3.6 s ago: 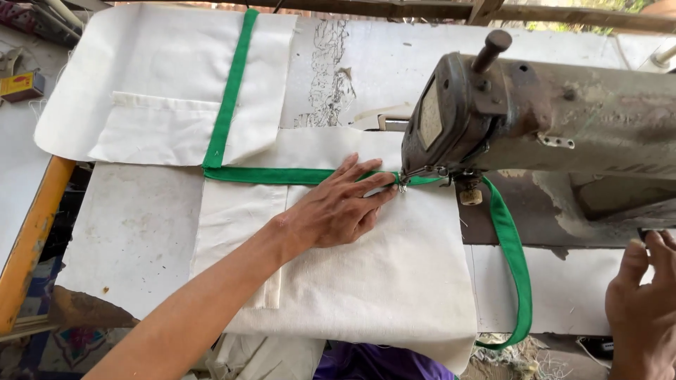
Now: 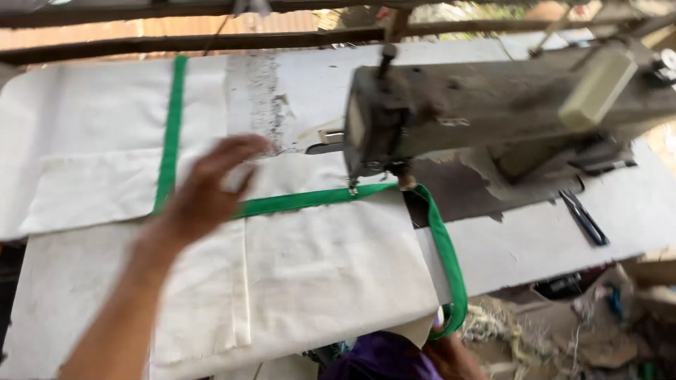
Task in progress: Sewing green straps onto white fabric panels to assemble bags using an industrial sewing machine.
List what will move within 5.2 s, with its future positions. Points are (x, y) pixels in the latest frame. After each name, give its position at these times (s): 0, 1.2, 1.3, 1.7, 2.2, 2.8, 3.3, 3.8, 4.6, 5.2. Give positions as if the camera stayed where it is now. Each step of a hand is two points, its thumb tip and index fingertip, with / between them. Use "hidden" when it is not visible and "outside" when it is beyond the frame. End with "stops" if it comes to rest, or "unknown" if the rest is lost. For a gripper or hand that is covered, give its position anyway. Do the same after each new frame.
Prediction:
white fabric panel with pocket: (301, 264) (427, 229) (425, 230) (439, 228) (432, 232) (438, 238) (420, 236) (434, 231) (437, 219) (418, 193)
white fabric panel with pocket: (116, 142) (352, 355) (350, 355) (342, 356) stops
green strap: (386, 188) (337, 144) (333, 144) (344, 151) (339, 151) (378, 187) (365, 192) (366, 183) (372, 167) (360, 174)
green strap: (172, 127) (209, 272) (218, 282) (273, 346) stops
left hand: (250, 176)/(258, 154) outside unknown
right hand: (417, 342)/(422, 325) (417, 158)/(425, 170) (420, 158)/(425, 170) (436, 223)/(425, 188) (461, 255)/(431, 190) (467, 258)/(437, 194) (457, 257)/(434, 194) (389, 262)/(379, 184) (373, 237)/(368, 154) (394, 280)/(385, 190)

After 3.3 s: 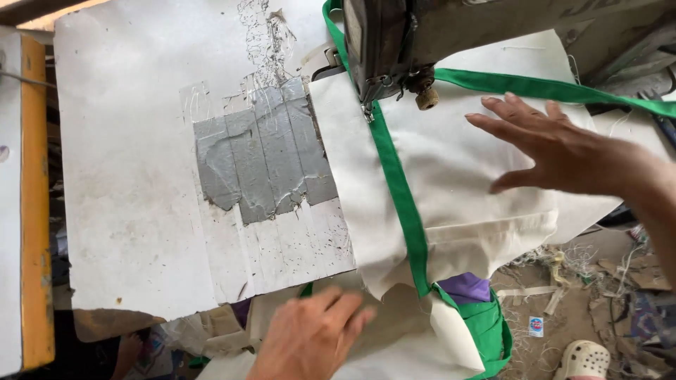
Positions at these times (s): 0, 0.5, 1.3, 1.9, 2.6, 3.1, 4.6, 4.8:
white fabric panel with pocket: (449, 174) (463, 168) (467, 153) (444, 123) (442, 70) (439, 81) (434, 56) (434, 56)
white fabric panel with pocket: (396, 338) (396, 338) (396, 338) (396, 338) (396, 338) (396, 338) (517, 244) (490, 252)
green strap: (378, 127) (377, 121) (380, 110) (373, 118) outside outside outside outside
green strap: (306, 290) (306, 290) (306, 290) (306, 290) (306, 290) (306, 290) (390, 253) (398, 254)
left hand: (375, 309)/(353, 309) (383, 218)/(387, 181) (371, 191)/(392, 176) (381, 230)/(401, 212) (353, 173)/(376, 157) (340, 175)/(372, 168) (325, 230)/(328, 170) (330, 231)/(353, 184)
right hand: (493, 195)/(466, 123) (413, 205)/(400, 118) (396, 179)/(386, 82) (419, 224)/(407, 123) (398, 153)/(380, 94) (448, 177)/(393, 161) (585, 167)/(588, 171) (565, 171)/(588, 135)

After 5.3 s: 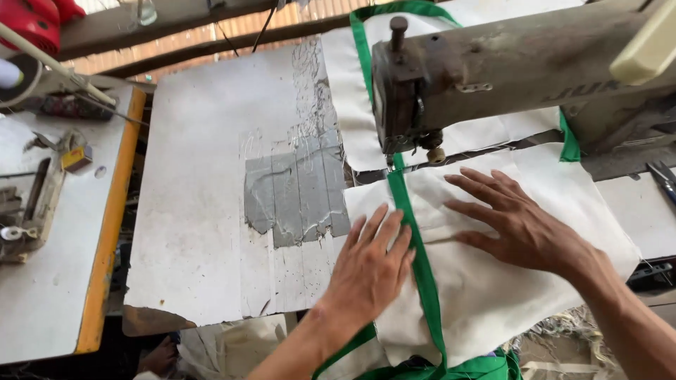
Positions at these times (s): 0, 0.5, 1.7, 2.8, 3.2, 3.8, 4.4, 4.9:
white fabric panel with pocket: (491, 259) (467, 230) (463, 220) (460, 216) (455, 222) (469, 194) (469, 190) (466, 182)
green strap: (425, 280) (410, 256) (409, 245) (405, 242) (402, 250) (412, 227) stops
left hand: (411, 256)/(409, 228) (395, 230)/(401, 206) (392, 215)/(396, 192) (385, 219)/(403, 195) (380, 229)/(398, 211) (394, 238)/(408, 213) (400, 268)/(409, 244) (393, 240)/(405, 219)
right hand: (458, 243)/(440, 205) (406, 236)/(396, 185) (404, 222)/(394, 172) (558, 217)/(558, 186) (499, 226)/(503, 189) (426, 224)/(442, 174) (456, 289)/(428, 262) (473, 255)/(418, 229)

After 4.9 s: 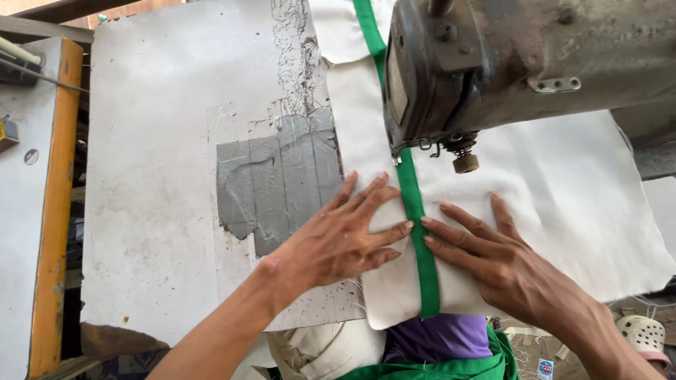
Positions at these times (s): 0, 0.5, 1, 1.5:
white fabric panel with pocket: (496, 195) (478, 174) (479, 179) (482, 173)
green strap: (420, 243) (416, 245) (438, 259) (422, 255)
left hand: (397, 252)/(410, 226) (390, 245)/(409, 221) (384, 251)/(415, 245) (388, 246)/(413, 231)
right hand: (486, 265)/(427, 239) (454, 289)/(444, 262) (440, 306)/(440, 285) (429, 266)/(421, 235)

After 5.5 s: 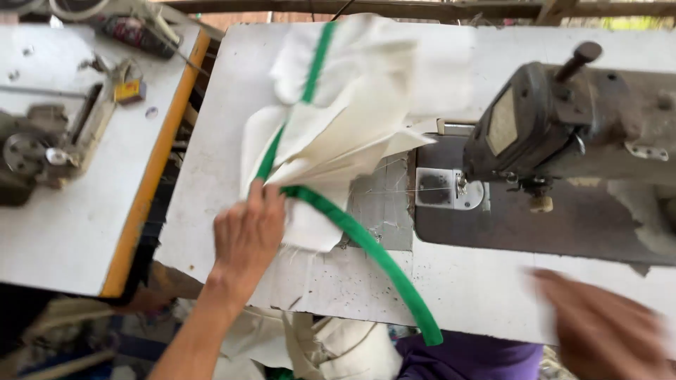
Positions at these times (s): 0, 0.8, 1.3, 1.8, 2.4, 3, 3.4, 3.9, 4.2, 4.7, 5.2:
white fabric panel with pocket: (354, 63) (367, 90) (379, 124) (379, 124) (314, 99) (284, 106) (284, 106) (284, 106) (303, 111) (286, 135) (306, 112)
white fabric panel with pocket: (333, 148) (393, 270) (385, 298) (344, 307) (344, 259) (362, 248) (361, 247) (353, 276) (311, 328) stops
green strap: (320, 58) (302, 82) (311, 96) (311, 96) (260, 85) (238, 93) (238, 93) (238, 93) (242, 85) (212, 89) (264, 205)
green strap: (343, 222) (301, 263) (310, 308) (272, 252) (276, 296) (281, 239) (270, 270) (280, 290) (257, 342) stops
left hand: (284, 193)/(273, 201) (303, 294)/(322, 295) (394, 257)/(404, 222) (350, 297)/(372, 253) (352, 194)/(360, 152) (252, 232)/(223, 205) (250, 236)/(242, 206) (290, 327)/(288, 292) (314, 172)/(308, 136) (298, 202)/(292, 163) (259, 18)/(258, 12)
right hand: (502, 318)/(477, 274) (613, 199)/(600, 186) (483, 201)/(486, 198) (464, 200)/(475, 203) (524, 299)/(514, 278) (433, 328)/(431, 326) (467, 346)/(470, 339) (380, 343)/(355, 307) (332, 203)/(320, 161) (302, 204)/(295, 167) (304, 200)/(290, 155)

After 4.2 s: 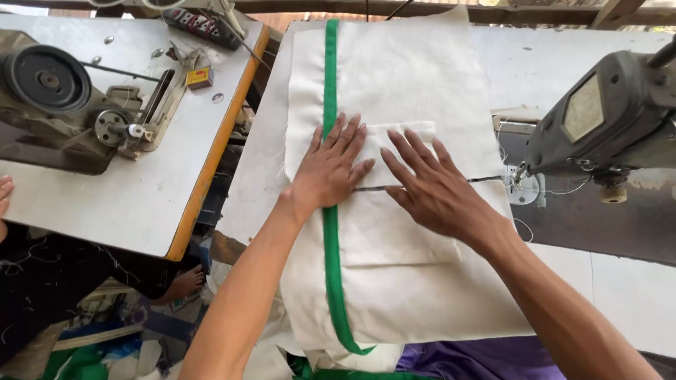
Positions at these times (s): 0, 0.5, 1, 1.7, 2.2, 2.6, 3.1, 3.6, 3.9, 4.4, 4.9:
white fabric panel with pocket: (386, 100) (356, 125) (376, 105) (363, 144) (363, 144) (363, 144) (363, 144) (388, 183) (389, 196) stops
green strap: (331, 74) (298, 78) (314, 195) (318, 95) (309, 112) (320, 64) (341, 98) (395, 87) (425, 75) outside (439, 38)
left hand: (372, 163)/(367, 129) (354, 191)/(348, 155) (321, 20)/(321, 14) (325, 92)/(312, 47) (283, 114)/(299, 99) (281, 39)/(293, 33) (406, 186)/(393, 161) (401, 189)/(410, 159) (384, 137)/(391, 117) (443, 32)/outside (425, 121)/(413, 81)
right hand: (389, 194)/(380, 153) (357, 194)/(350, 159) (360, 190)/(352, 145) (468, 282)/(458, 282) (354, 135)/(350, 121) unknown

